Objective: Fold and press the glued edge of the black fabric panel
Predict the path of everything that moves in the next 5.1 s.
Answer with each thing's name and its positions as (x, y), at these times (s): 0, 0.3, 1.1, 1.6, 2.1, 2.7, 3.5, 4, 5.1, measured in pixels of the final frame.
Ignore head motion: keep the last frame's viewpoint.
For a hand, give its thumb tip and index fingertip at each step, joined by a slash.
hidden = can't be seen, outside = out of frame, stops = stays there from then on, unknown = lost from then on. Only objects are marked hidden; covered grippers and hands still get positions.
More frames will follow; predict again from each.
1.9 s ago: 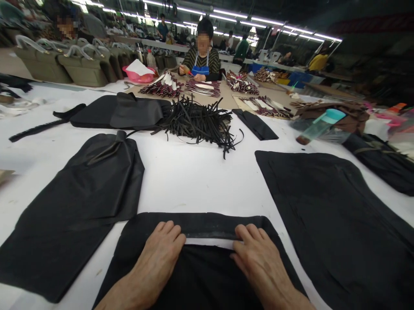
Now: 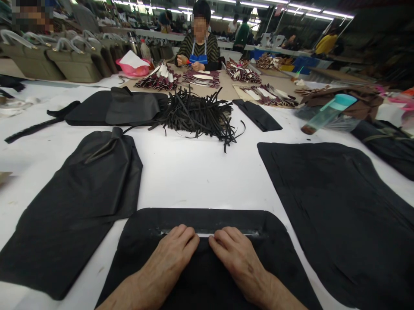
left hand: (184, 253)/(200, 244) (191, 253)/(200, 243) (206, 260)/(218, 238) (198, 257)/(220, 239) (197, 257)/(219, 239) (199, 257)/(219, 238) (203, 258)/(218, 237) (186, 256)/(193, 244) (156, 256)/(166, 247)
right hand: (216, 247)/(208, 241) (215, 248)/(208, 241) (246, 252)/(236, 242) (276, 253)/(260, 242) (272, 255)/(255, 239) (260, 256)/(243, 238) (266, 260)/(247, 242) (240, 258)/(230, 255) (182, 250)/(169, 240)

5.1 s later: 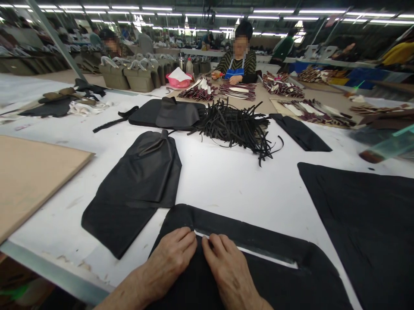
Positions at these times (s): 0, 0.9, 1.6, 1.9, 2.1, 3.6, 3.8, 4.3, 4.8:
left hand: (193, 249)/(200, 245) (175, 245)/(197, 235) (172, 240)/(193, 235) (186, 234)/(197, 233) (197, 231)/(206, 235) (196, 225)/(201, 231) (197, 224)/(201, 230) stops
right hand: (213, 253)/(202, 239) (208, 253)/(200, 236) (286, 289)/(263, 262) (271, 274)/(251, 259) (226, 244)/(220, 246) (233, 237)/(228, 242) (234, 236)/(230, 243) (235, 234)/(230, 240) (235, 233)/(230, 237)

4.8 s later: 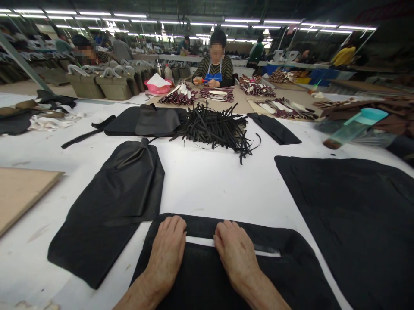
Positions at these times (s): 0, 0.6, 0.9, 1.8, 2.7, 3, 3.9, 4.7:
left hand: (181, 232)/(187, 234) (187, 244)/(204, 236) (171, 241)/(186, 236) (192, 251)/(212, 239) (200, 257)/(213, 240) (201, 256)/(218, 239) (235, 259)/(246, 242) (238, 259)/(250, 241)
right hand: (222, 235)/(217, 239) (222, 233)/(218, 237) (222, 233)/(219, 238) (247, 242)/(242, 240) (261, 238)/(258, 245) (261, 237)/(259, 245) (262, 239)/(258, 243) (280, 245)/(278, 249)

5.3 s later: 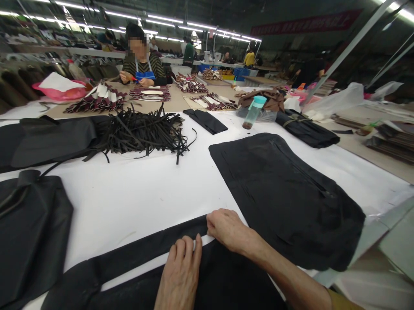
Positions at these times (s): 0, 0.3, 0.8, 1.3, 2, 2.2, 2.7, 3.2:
black fabric panel with slot: (165, 271) (165, 271) (166, 272) (166, 273) (165, 275) (165, 275) (165, 287) (165, 300)
left hand: (188, 260)/(198, 236) (193, 255)/(205, 232) (200, 252)/(210, 232) (197, 256)/(206, 233) (195, 256)/(206, 233) (193, 255)/(203, 233) (148, 276)/(166, 250) (140, 300)/(167, 266)
right hand: (215, 226)/(212, 232) (214, 229)/(214, 230) (217, 221)/(214, 228) (216, 230)/(215, 233) (217, 222)/(216, 229) (210, 231)/(210, 238) (207, 234)/(208, 240) (193, 253)/(193, 257)

